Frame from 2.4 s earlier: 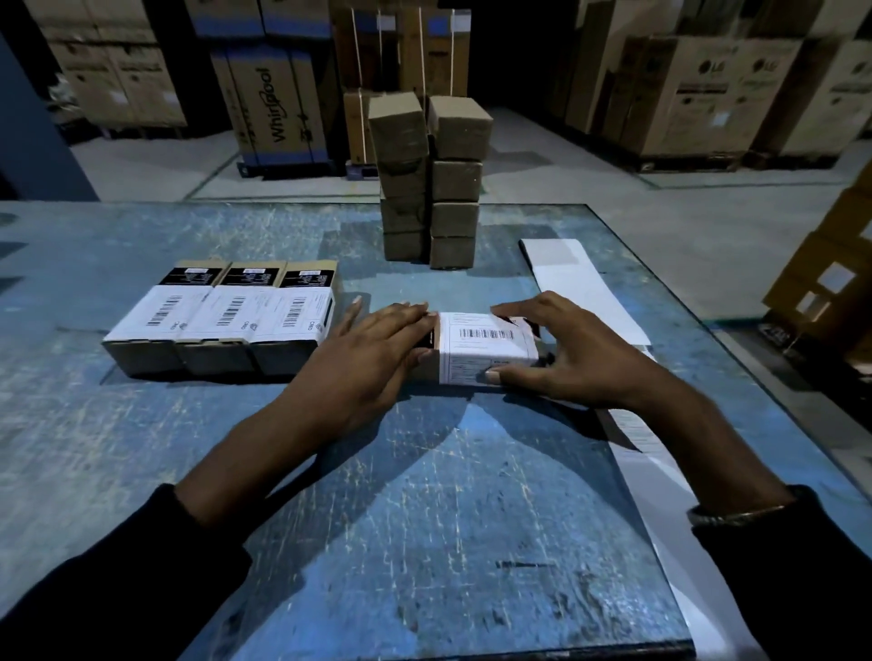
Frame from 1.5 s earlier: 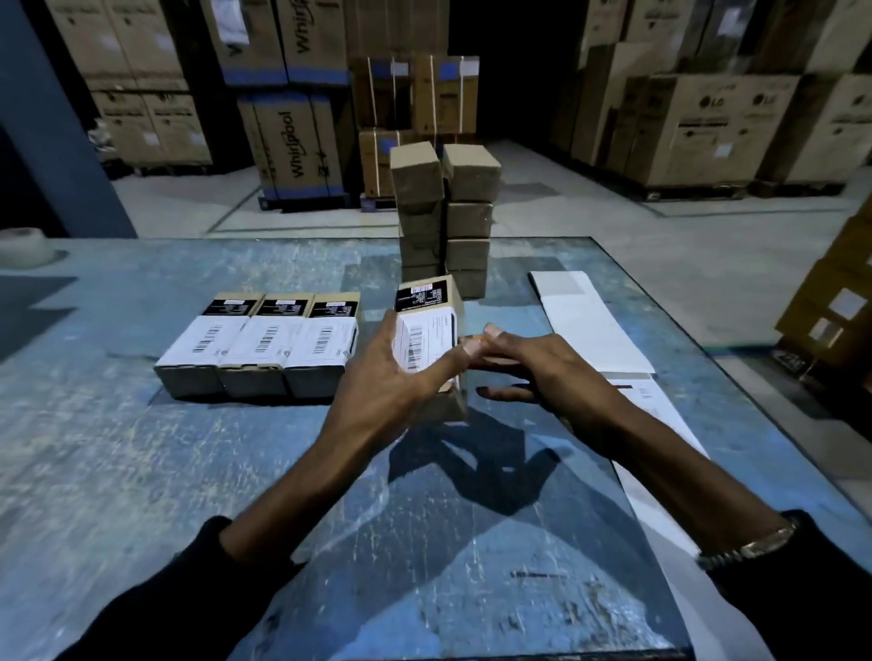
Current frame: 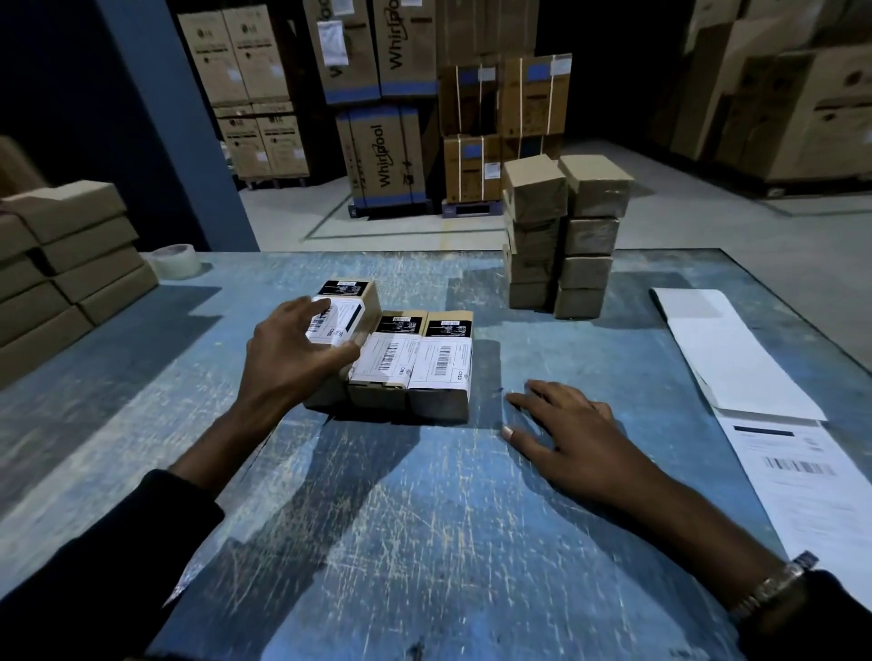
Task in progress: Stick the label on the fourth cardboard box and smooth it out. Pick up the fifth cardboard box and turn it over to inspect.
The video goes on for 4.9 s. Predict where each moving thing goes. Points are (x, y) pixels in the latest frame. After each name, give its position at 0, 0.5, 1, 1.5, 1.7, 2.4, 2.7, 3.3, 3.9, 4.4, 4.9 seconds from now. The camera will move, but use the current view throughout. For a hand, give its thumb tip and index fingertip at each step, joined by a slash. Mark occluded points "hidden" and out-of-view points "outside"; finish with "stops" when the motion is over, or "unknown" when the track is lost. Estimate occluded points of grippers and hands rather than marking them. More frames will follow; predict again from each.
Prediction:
small cardboard box with black sticker: (595, 185) (595, 185) (595, 185) (591, 178) (588, 177) (725, 293) (652, 385) (634, 414) (640, 456) (654, 473) (721, 542)
left hand: (361, 343)/(331, 303) (388, 327)/(364, 298) (586, 430)/(587, 392) (576, 413)/(572, 378) (572, 410)/(571, 377) (582, 414)/(574, 383) (593, 373)/(591, 344) (594, 363)/(558, 377) (615, 490)/(597, 418) (627, 499)/(613, 408) (749, 542)/(723, 510)
right hand: (507, 426)/(508, 389) (504, 425)/(507, 388) (625, 269)/(636, 266) (582, 173)/(613, 160) (575, 180)/(602, 165) (819, 276)/(804, 319) (749, 342)/(717, 353) (673, 411)/(662, 397) (666, 468)/(649, 420) (726, 393)/(724, 386) outside/(836, 574)

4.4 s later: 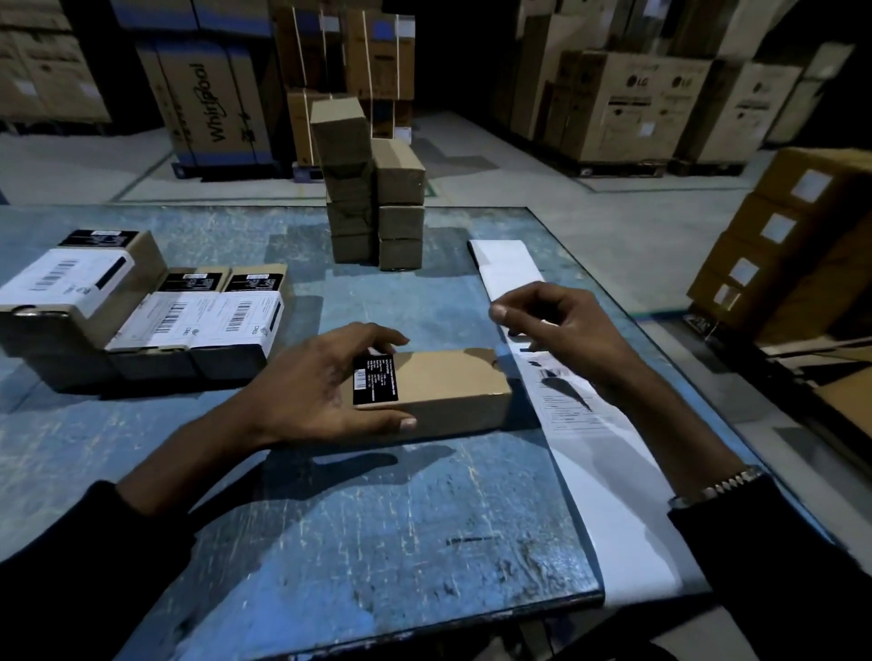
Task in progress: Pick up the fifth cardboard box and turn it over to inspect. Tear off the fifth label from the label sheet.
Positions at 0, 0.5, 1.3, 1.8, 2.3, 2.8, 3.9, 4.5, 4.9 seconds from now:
small cardboard box with black sticker: (431, 391) (408, 397) stops
white barcode shipping label: (570, 398) (570, 398) (610, 489) (608, 489) (599, 484) (585, 473) (609, 439) (621, 415) (626, 420)
left hand: (411, 420)/(408, 341) (495, 432)/(483, 412) (627, 623)/(635, 619) (612, 615)/(626, 611) (611, 623)/(622, 625) (646, 631)/(634, 612) (644, 549)/(632, 524) (628, 523)/(590, 432) (634, 539)/(567, 387)
right hand: (495, 316)/(498, 312) (586, 495)/(569, 447) (650, 617)/(628, 576) (638, 608)/(628, 591) (635, 576)/(638, 577) (639, 529)/(638, 532) (644, 409)/(642, 420) (652, 377)/(650, 388) (674, 380)/(665, 391)

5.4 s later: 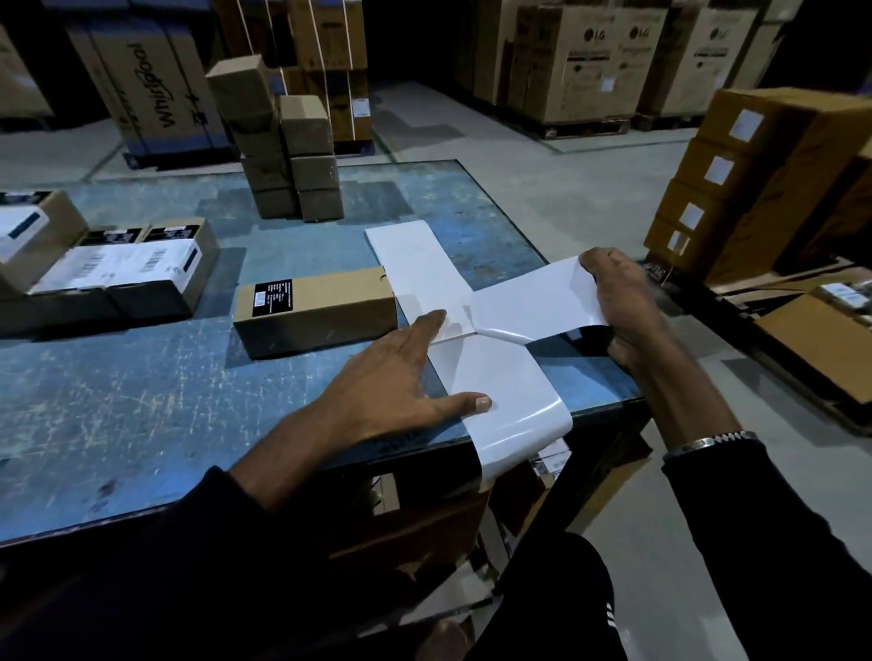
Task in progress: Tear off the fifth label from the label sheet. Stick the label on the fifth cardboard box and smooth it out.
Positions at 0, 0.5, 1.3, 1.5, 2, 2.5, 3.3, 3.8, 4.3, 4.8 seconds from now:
white barcode shipping label: (541, 300) (580, 264) (362, 279) (346, 263) (320, 250) (324, 253) (336, 285) (339, 289) stops
left hand: (490, 399)/(445, 309) (488, 395)/(453, 312) (319, 255)/(327, 263) (277, 226)/(291, 235) (257, 205)/(276, 208) (265, 202)/(288, 213) (285, 250)/(292, 260) (290, 259)/(296, 268) stops
right hand: (582, 255)/(579, 266) (612, 221)/(605, 232) (382, 295)/(380, 295) (365, 293)/(370, 267) (376, 280)/(384, 285) (378, 299)/(378, 325) (384, 322)/(384, 351) stops

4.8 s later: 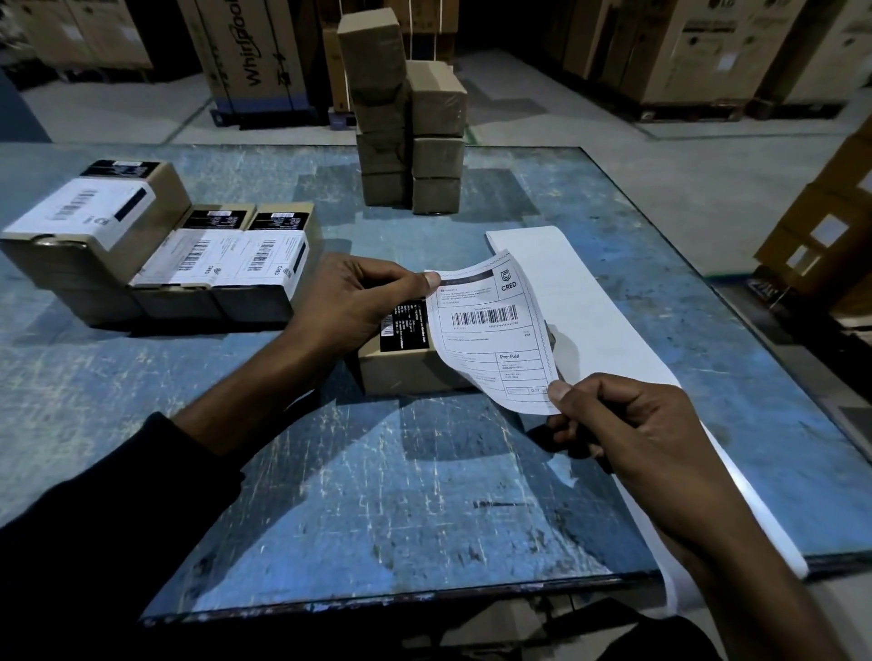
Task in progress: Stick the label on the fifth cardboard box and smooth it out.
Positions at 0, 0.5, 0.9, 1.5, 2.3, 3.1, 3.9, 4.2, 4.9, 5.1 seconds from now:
white barcode shipping label: (492, 331) (490, 338) (490, 337) (490, 337) (490, 340) (497, 332) (490, 336) (471, 335) (475, 336) (491, 293)
left hand: (427, 281)/(428, 288) (430, 283)/(429, 291) (428, 284)/(427, 291) (428, 284)/(429, 294) (432, 286)/(428, 297) (442, 283)/(405, 303) (431, 284)/(403, 306) (420, 277)/(405, 305) (404, 261)/(404, 306) (405, 258)/(405, 303)
right hand: (553, 383)/(563, 433) (552, 385)/(556, 430) (553, 383)/(555, 426) (557, 379)/(558, 423) (553, 380)/(552, 422) (587, 288)/(597, 323) (524, 333)/(519, 285) (481, 280)/(468, 237) (493, 291)/(507, 237) (414, 337)/(418, 284)

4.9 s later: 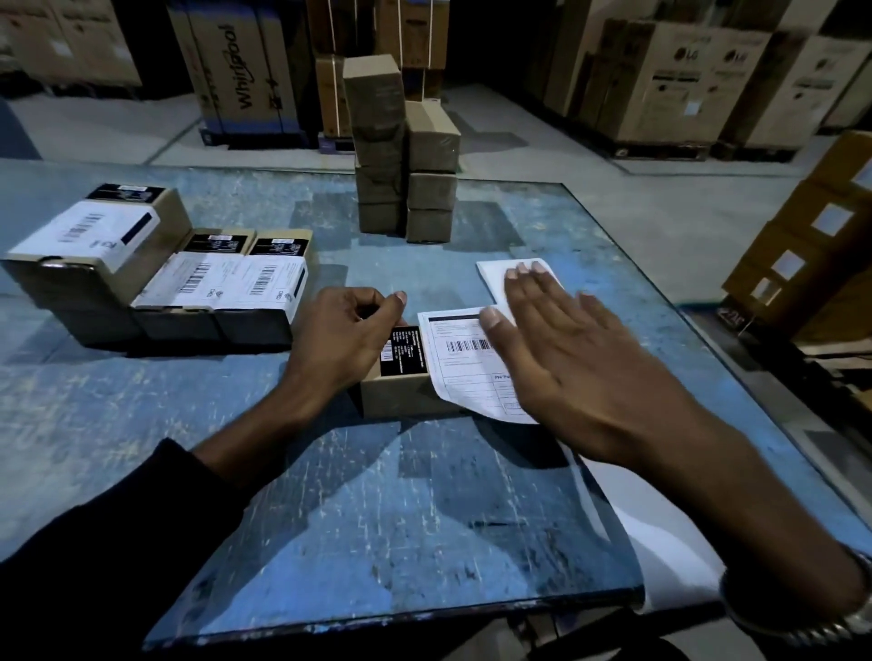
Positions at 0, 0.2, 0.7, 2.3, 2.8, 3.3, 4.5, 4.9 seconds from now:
small cardboard box with black sticker: (422, 377) (407, 378) (424, 374) hidden hidden (421, 375) (393, 280) (416, 307)
white barcode shipping label: (470, 361) (485, 321) (464, 359) (465, 396) (475, 387) (483, 378) (450, 293) (449, 316)
right hand: (489, 321)/(500, 270) (415, 362)/(416, 312) (473, 330)/(488, 275) (484, 381)/(451, 333) unknown

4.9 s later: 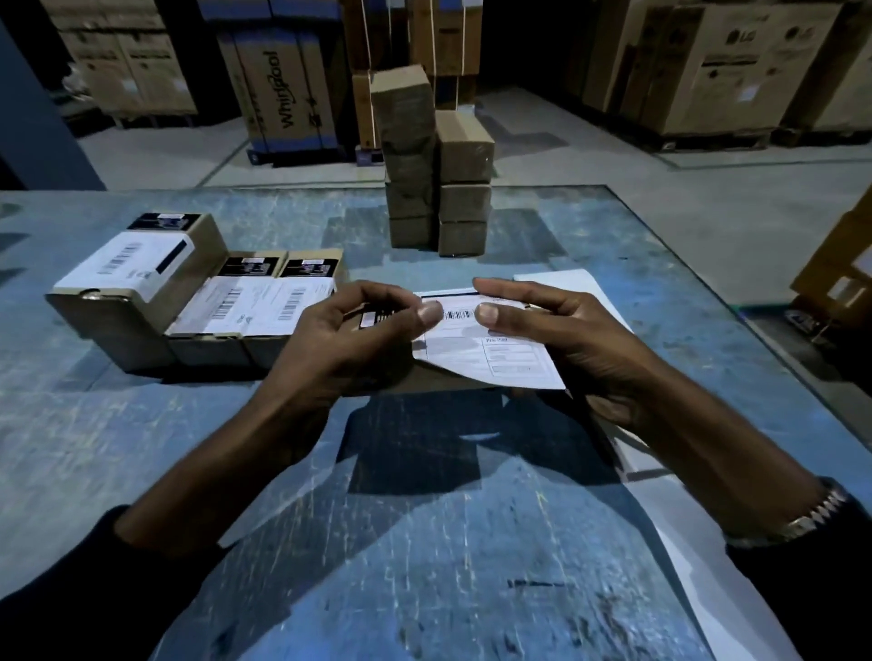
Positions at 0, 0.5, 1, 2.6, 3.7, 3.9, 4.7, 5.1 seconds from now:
small cardboard box with black sticker: (443, 348) (439, 351) (441, 363) (446, 357) (453, 347) (454, 345) (442, 360) (450, 366)
white barcode shipping label: (484, 343) (466, 358) (464, 363) (472, 345) (483, 329) (485, 325) (493, 327) (459, 341)
left hand: (431, 319)/(422, 307) (423, 341)/(413, 314) (422, 332)/(417, 318) (419, 319)/(427, 329) unknown
right hand: (488, 322)/(475, 290) (480, 325)/(471, 298) (473, 344)/(474, 301) (484, 297)/(491, 312) unknown

